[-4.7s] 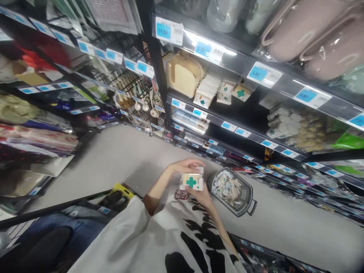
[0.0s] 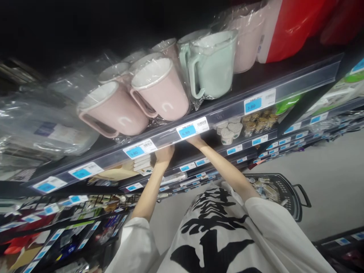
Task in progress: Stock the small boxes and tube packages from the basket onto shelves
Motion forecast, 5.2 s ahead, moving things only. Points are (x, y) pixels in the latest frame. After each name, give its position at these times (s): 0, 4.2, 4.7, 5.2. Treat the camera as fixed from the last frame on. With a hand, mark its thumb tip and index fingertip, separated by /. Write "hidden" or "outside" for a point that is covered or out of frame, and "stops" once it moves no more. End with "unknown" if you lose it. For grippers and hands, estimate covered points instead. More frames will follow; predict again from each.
toothpick pack with green clover label: hidden hidden (142, 261) outside

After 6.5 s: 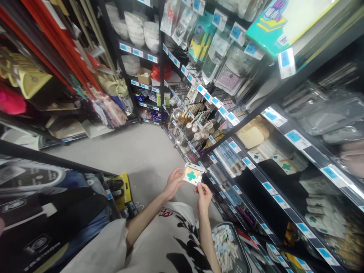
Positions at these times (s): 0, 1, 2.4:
left hand: (185, 173)/(184, 170) (180, 175)/(194, 176) (184, 178)/(194, 179)
right hand: (198, 183)/(197, 184) (185, 191)/(180, 184) (190, 193)/(186, 185)

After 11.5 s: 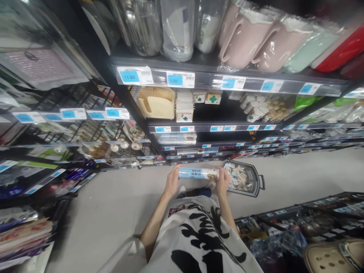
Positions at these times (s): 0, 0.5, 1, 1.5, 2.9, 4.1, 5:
blue and white plastic wrap tube: (198, 174) (201, 174) (196, 177) (193, 177) (195, 179) (234, 170) (240, 136)
left hand: (178, 169)/(183, 166) (183, 179)/(184, 169) (176, 181)/(177, 178) (174, 181)/(174, 178) (180, 173)/(186, 181) (221, 167)/(217, 168) (232, 135)/(227, 132)
right hand: (221, 168)/(215, 168) (221, 175)/(223, 168) (216, 179)/(216, 174) (214, 180)/(213, 176) unknown

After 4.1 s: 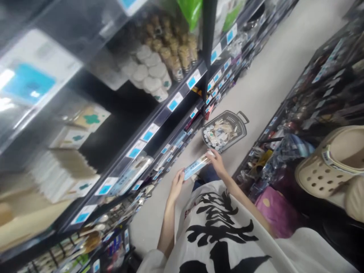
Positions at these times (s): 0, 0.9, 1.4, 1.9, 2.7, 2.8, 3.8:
blue and white plastic wrap tube: (197, 165) (183, 109) (173, 101) (164, 93) (175, 95) (177, 95) hidden
left hand: (185, 173)/(186, 169) (173, 117)/(167, 117) unknown
right hand: (206, 154)/(206, 151) (213, 160)/(211, 162) (214, 163)/(212, 165) unknown

